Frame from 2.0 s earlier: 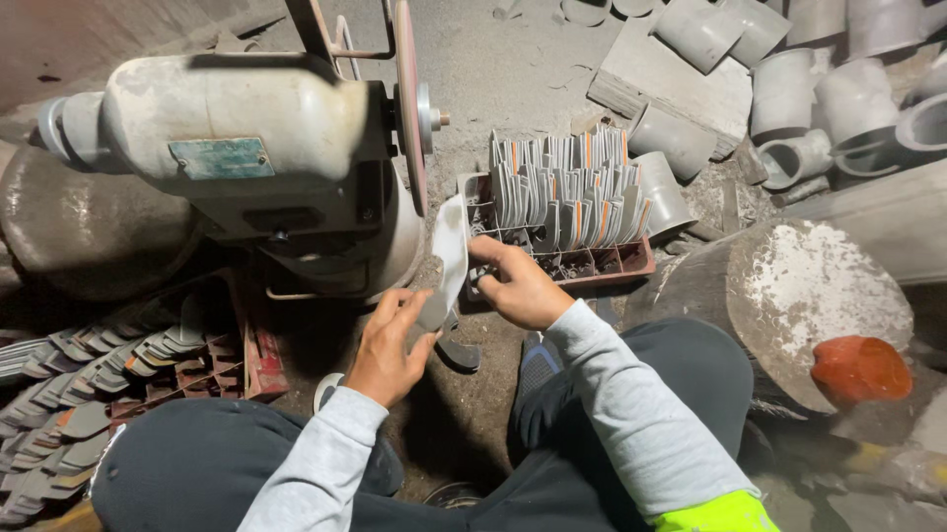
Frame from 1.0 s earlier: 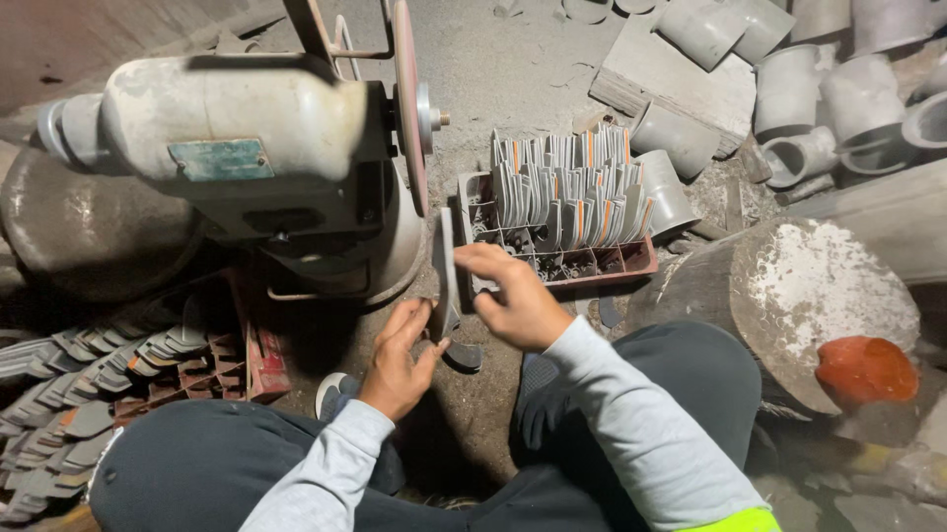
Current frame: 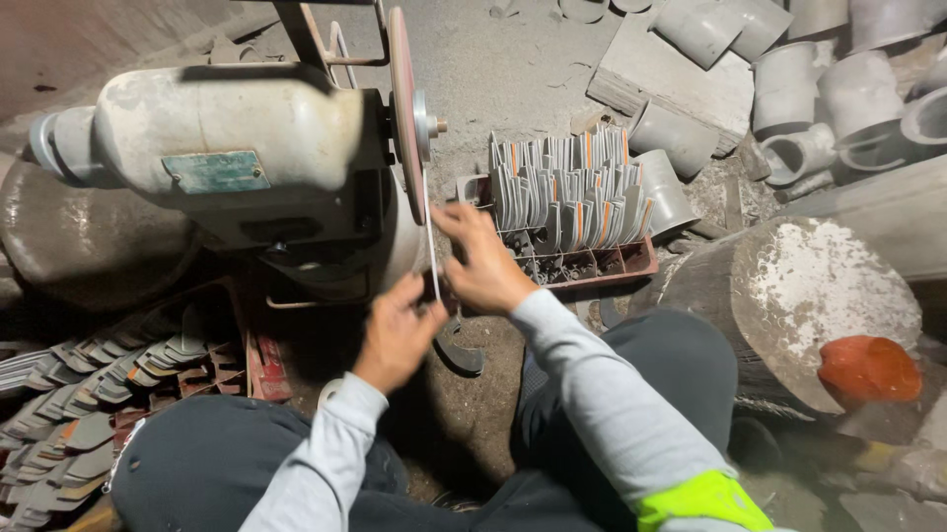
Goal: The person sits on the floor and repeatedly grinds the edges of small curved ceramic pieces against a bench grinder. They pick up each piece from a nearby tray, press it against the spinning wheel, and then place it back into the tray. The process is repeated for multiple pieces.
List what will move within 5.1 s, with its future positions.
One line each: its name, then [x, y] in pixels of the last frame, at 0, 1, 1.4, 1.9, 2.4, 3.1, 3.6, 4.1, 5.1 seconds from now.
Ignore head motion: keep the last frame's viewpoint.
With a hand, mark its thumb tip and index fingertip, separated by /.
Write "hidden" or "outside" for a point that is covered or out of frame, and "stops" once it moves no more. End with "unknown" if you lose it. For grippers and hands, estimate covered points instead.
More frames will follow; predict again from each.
curved light gray flat piece: [431, 244] [432, 238] [429, 242] [439, 257] [437, 261] [437, 236] [462, 294] [456, 246] [443, 273]
left hand: [452, 305]/[455, 286] [438, 273]/[447, 252] [435, 280]/[450, 266] [454, 319]/[445, 275] [449, 321]/[458, 293] [444, 285]/[453, 262] [421, 339]/[432, 282] [466, 316]/[453, 289] [448, 338]/[440, 306]
right hand: [449, 260]/[434, 207] [458, 230]/[430, 187] [456, 238]/[429, 193] [473, 260]/[449, 226] [455, 258]/[433, 221] [453, 232]/[432, 192] [479, 286]/[466, 279] [458, 272]/[467, 249] [488, 289]/[451, 261]

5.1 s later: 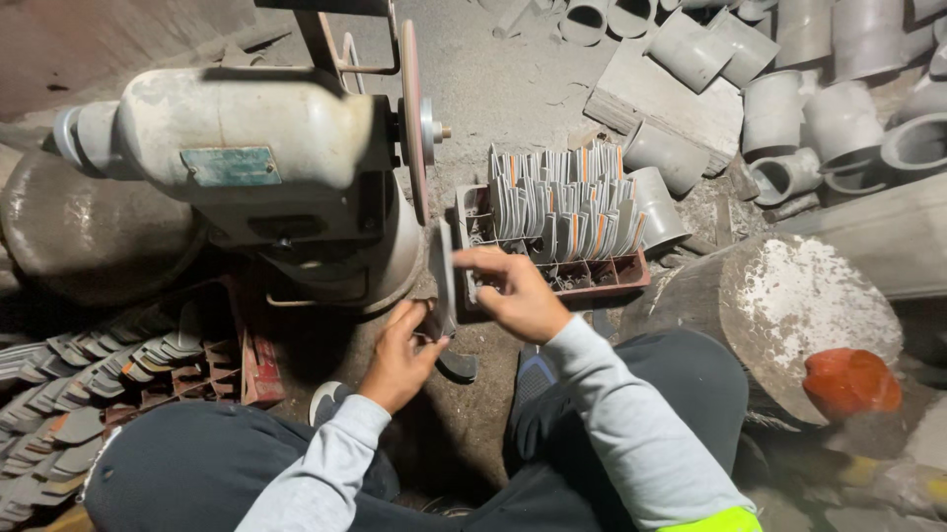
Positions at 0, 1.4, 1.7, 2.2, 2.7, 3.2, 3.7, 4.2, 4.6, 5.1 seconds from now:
curved light gray flat piece: [442, 276] [454, 293] [428, 313] [459, 413] stops
curved mottled dark gray flat piece: [457, 365] [457, 365] [457, 365] [423, 329] [407, 325] [457, 299] [454, 201] [461, 270] [448, 217] [452, 237]
left hand: [445, 338]/[439, 306] [442, 363]/[437, 326] [413, 378]/[397, 335] [400, 368]/[382, 329] [403, 359]/[383, 319] [454, 351]/[463, 347] [452, 274]/[438, 253] [448, 332]/[424, 291] [454, 269]/[454, 263] [455, 304]/[458, 285]
right hand: [486, 290]/[452, 262] [473, 301]/[452, 272] [441, 327]/[435, 312] [448, 369]/[454, 344] [438, 331]/[446, 313] [481, 270]/[468, 244] [457, 216]/[445, 181] [484, 267]/[467, 243] [461, 227]/[442, 187] [465, 253]/[442, 207]

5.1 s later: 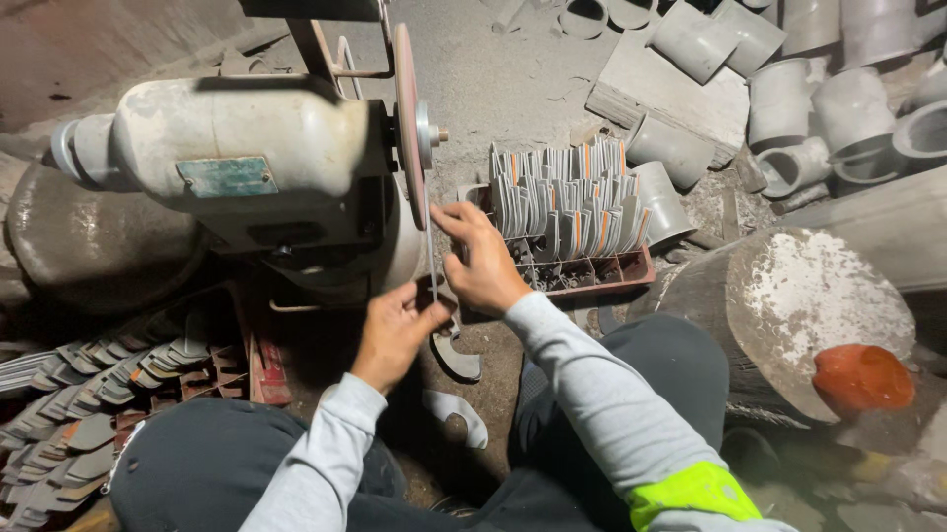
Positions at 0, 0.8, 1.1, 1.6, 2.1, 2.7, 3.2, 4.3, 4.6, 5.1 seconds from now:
curved mottled dark gray flat piece: [431, 248] [445, 275] [431, 233] [428, 252] [435, 268] [431, 274] [459, 257] [438, 242] [429, 218] [445, 278]
left hand: [447, 307]/[449, 287] [460, 331]/[430, 261] [457, 279]/[457, 265] [450, 290]/[456, 280] [462, 322]/[455, 292] [454, 340]/[450, 301] [457, 318]/[444, 281] [446, 308]/[434, 271] [438, 263]/[440, 240] [441, 342]/[431, 298]
right hand: [455, 254]/[431, 208] [475, 239]/[469, 222] [459, 230]/[435, 192] [456, 243]/[429, 201] [465, 262]/[444, 237] [467, 273]/[440, 246] [464, 241]/[462, 230] [462, 253]/[444, 224] [454, 221]/[432, 182] [480, 284]/[452, 262]

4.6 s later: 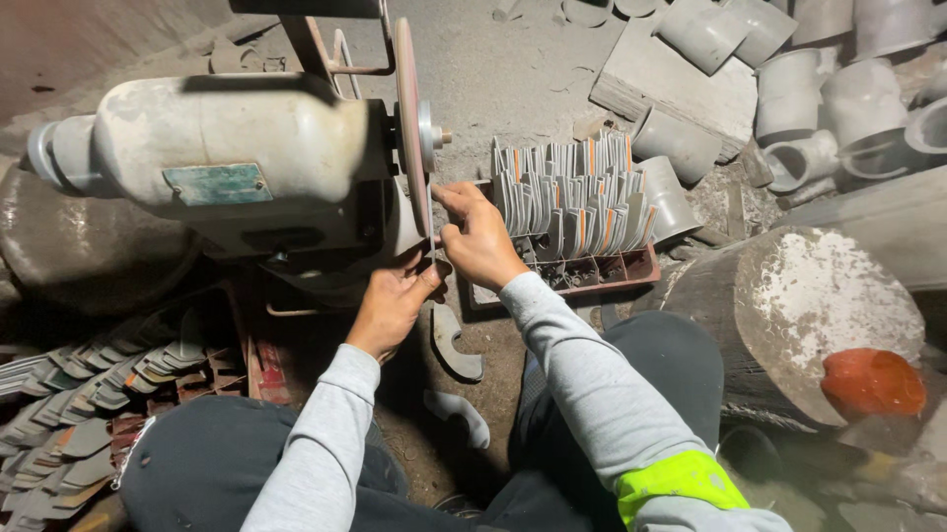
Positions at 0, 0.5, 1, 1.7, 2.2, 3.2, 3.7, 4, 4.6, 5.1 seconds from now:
curved mottled dark gray flat piece: [431, 229] [450, 279] [434, 233] [457, 287] [453, 281] [433, 273] [434, 267] [418, 284] [432, 274] [436, 301]
left hand: [439, 271]/[440, 246] [441, 352]/[432, 307] [445, 291]/[453, 272] [466, 364]/[452, 330] [463, 339]/[434, 277] [447, 343]/[411, 292] [445, 320]/[453, 287] [403, 349]/[384, 293] [432, 350]/[405, 290] [417, 351]/[403, 296]
right hand: [455, 227]/[432, 187] [482, 293]/[453, 270] [456, 248]/[438, 204] [480, 333]/[453, 284] [478, 261]/[473, 239] [488, 289]/[462, 257] [454, 267]/[430, 229] [488, 300]/[461, 282] [486, 260]/[459, 251] [467, 259]/[450, 280]

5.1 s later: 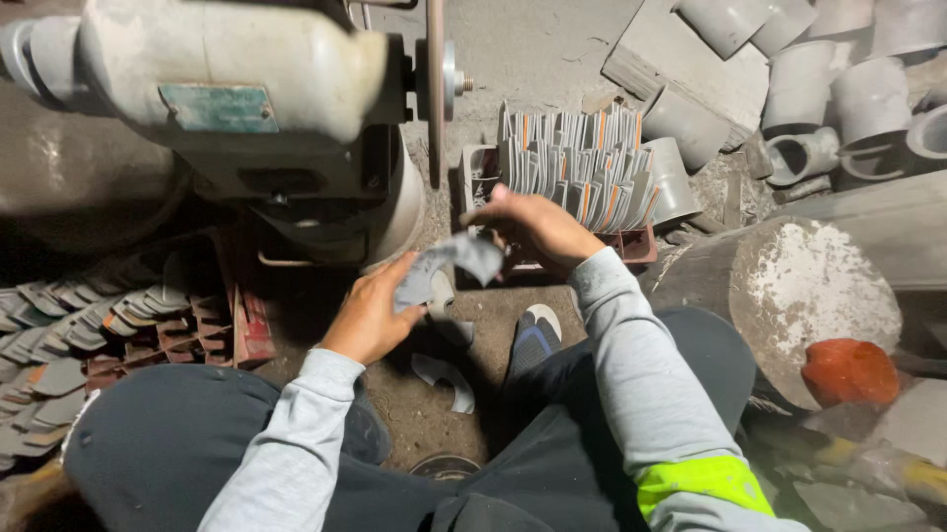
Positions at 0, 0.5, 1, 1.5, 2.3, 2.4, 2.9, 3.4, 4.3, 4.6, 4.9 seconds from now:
curved mottled dark gray flat piece: [442, 260] [449, 370] [461, 382] stops
curved stained whitish flat piece: [444, 318] [444, 318] [430, 292] [422, 293] [480, 173] [474, 170] [496, 244] [472, 175] [492, 210] [477, 175] [478, 186]
left hand: [425, 304]/[414, 245] [404, 323]/[386, 259] [400, 328]/[383, 273] [412, 324]/[396, 271] [478, 242]/[478, 224] [472, 235]/[470, 224] [463, 305]/[441, 248] [469, 224]/[475, 218] [475, 281]/[466, 243] [470, 224]/[471, 215] [470, 249]/[476, 244]
right hand: [486, 210]/[465, 232] [449, 374]/[450, 370] [443, 331]/[449, 305] [463, 302]/[457, 280] [479, 185]/[468, 141] [481, 182]/[466, 135] [501, 244]/[482, 212] [481, 179]/[462, 131] [494, 220]/[482, 186] [481, 177]/[464, 131] [477, 201]/[462, 153]

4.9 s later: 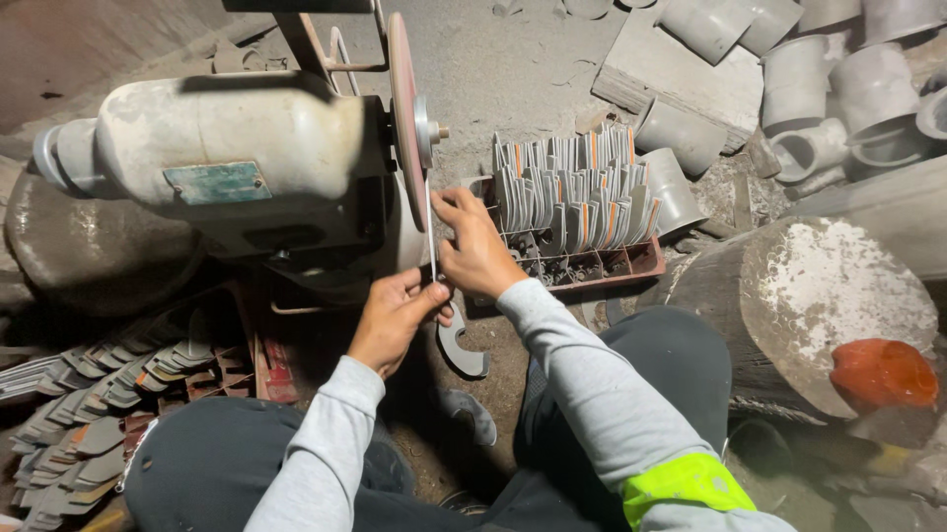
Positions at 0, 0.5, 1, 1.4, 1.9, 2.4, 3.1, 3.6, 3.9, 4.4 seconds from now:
curved stained whitish flat piece: [431, 236] [457, 273] [429, 242] [454, 289] [452, 289] [428, 231] [438, 273] [431, 244] [440, 286] [422, 269]
left hand: [445, 288]/[453, 281] [438, 337]/[408, 289] [448, 307]/[450, 276] [456, 358]/[443, 326] [472, 348]/[434, 267] [451, 274]/[444, 241] [463, 352]/[421, 287] [452, 289]/[452, 255] [453, 371]/[415, 294] [415, 346]/[385, 272]
right hand: [450, 240]/[431, 197] [486, 288]/[455, 250] [448, 247]/[426, 195] [465, 341]/[456, 283] [488, 260]/[486, 234] [455, 220]/[427, 175] [482, 276]/[460, 246] [455, 234]/[428, 195] [478, 295]/[445, 275] [488, 280]/[464, 266]

